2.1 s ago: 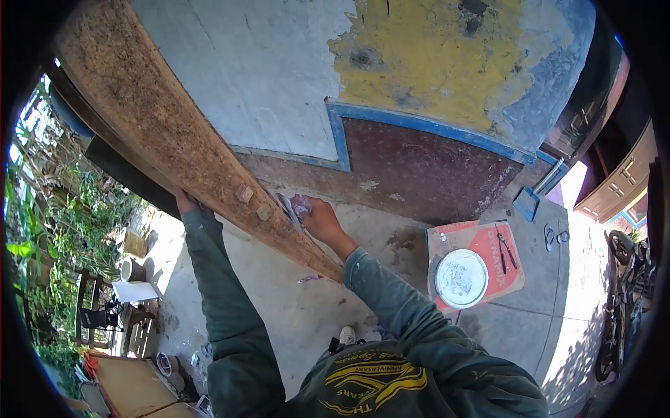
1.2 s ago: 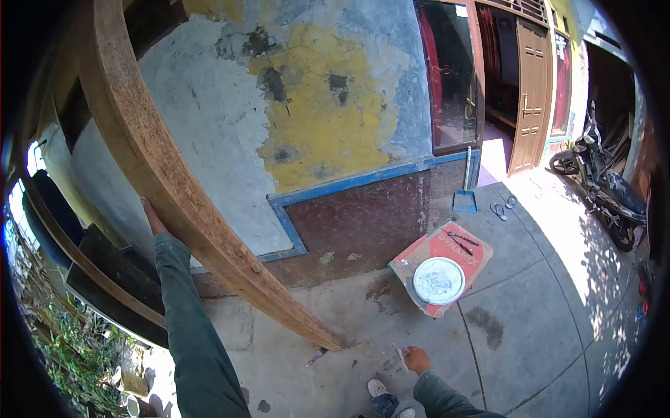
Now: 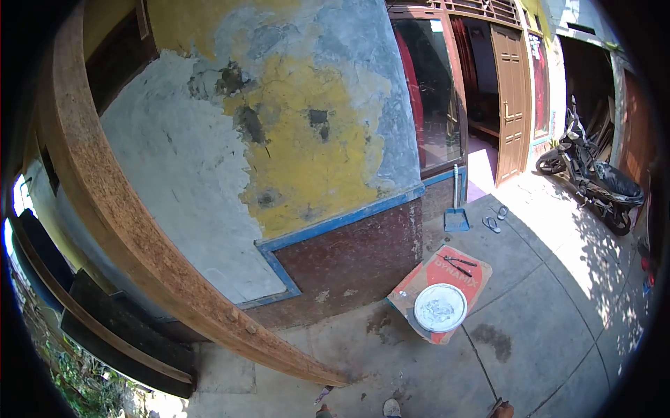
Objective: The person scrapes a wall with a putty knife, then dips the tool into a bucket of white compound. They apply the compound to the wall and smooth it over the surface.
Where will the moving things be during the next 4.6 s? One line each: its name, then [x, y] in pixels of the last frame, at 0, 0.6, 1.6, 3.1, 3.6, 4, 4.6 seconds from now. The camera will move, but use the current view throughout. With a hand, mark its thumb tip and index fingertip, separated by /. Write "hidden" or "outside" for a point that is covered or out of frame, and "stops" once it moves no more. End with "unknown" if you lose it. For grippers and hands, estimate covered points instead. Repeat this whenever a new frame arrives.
reddish putty knife: [495, 407] [494, 372] [458, 302] [444, 289] [451, 295] [445, 253] [385, 108]
round white bucket lid: [441, 307] [441, 307] [439, 313] [438, 287] stops
left hand: [316, 388]/[323, 390] [380, 353]/[377, 357] [414, 326]/[406, 325] [430, 311]/[424, 309] [418, 323]/[410, 317] [368, 229]/[363, 223] [289, 115]/[289, 100]
right hand: [492, 405]/[496, 403] [499, 373]/[496, 373] [460, 299]/[462, 302] [447, 288]/[445, 286] [456, 291]/[454, 291] [449, 249]/[448, 247] [389, 106]/[387, 104]

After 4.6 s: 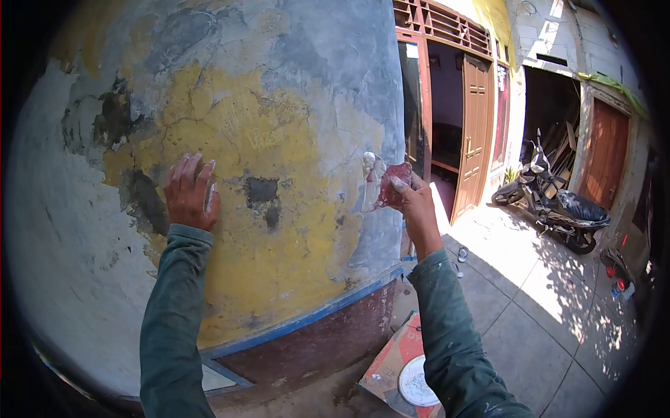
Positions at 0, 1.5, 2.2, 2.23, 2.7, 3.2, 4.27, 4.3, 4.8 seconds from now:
reddish putty knife: [386, 183] [344, 108] [267, 183] [265, 188] [245, 239] [244, 199] [305, 234] [308, 228] [346, 236]
left hand: [210, 189]/[211, 162] [198, 212]/[197, 186] [192, 216]/[190, 192] [192, 216]/[190, 192] [189, 213]/[185, 191] [188, 212]/[184, 191] [190, 217]/[190, 197] [191, 219]/[192, 199] [202, 222]/[205, 202]
right hand: [394, 180]/[388, 175] [348, 115]/[349, 103] [278, 205]/[266, 183] [276, 213]/[263, 190] [252, 251]/[249, 236] [254, 229]/[244, 204] [303, 249]/[307, 233] [305, 244]/[309, 228] [342, 248]/[345, 235]

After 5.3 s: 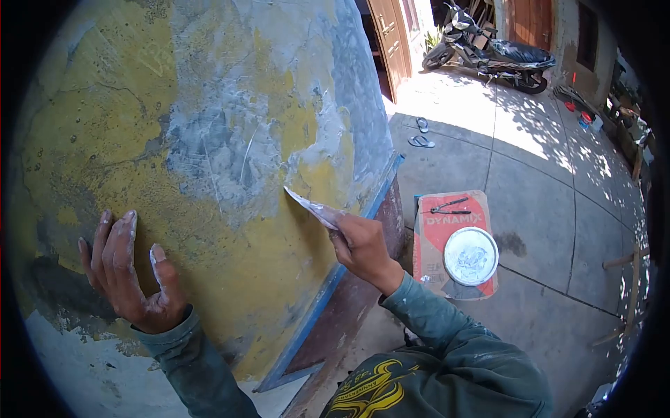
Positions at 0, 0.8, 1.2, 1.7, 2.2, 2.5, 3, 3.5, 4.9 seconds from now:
reddish putty knife: [313, 208] [297, 211] [344, 92] [342, 75] [368, 111] [331, 79] [366, 107] [248, 243] [154, 5]
right hand: [336, 220]/[329, 201] [322, 226]/[310, 201] [349, 114]/[349, 91] [354, 109]/[346, 80] [371, 130]/[370, 114] [334, 99]/[335, 79] [363, 120]/[361, 104] [281, 250]/[260, 227] [196, 1]/outside

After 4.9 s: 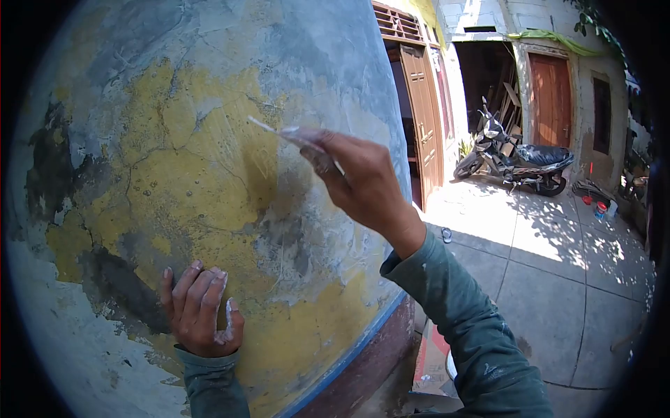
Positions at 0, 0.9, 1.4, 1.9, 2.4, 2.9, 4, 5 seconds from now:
reddish putty knife: [285, 134] [401, 165] [361, 233] [390, 148] [400, 154] [380, 149] [216, 243] [232, 141]
right hand: [313, 145]/[302, 125] [406, 191]/[401, 167] [383, 245]/[372, 229] [394, 158]/[393, 152] [404, 160]/[400, 155] [387, 159]/[386, 150] [242, 278]/[212, 254] [254, 168]/[240, 135]

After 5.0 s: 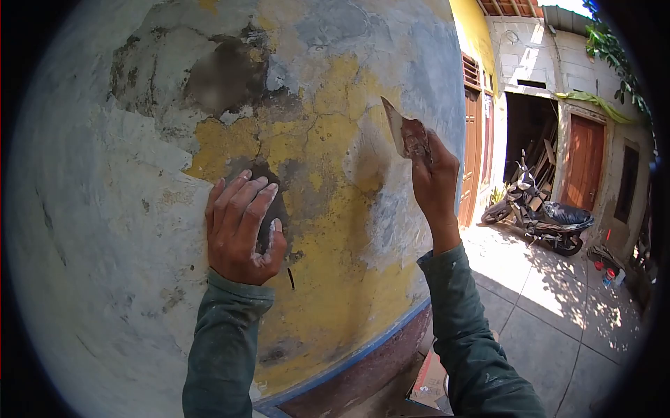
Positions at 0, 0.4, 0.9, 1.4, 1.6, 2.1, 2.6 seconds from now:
reddish putty knife: [404, 131] [362, 208] [370, 133] [402, 138] [362, 176] [389, 244] [350, 297]
right hand: [413, 151]/[412, 129] [382, 229]/[368, 210] [394, 157]/[379, 143] [422, 167]/[412, 149] [381, 201]/[366, 185] [411, 254]/[394, 241] [374, 305]/[362, 287]

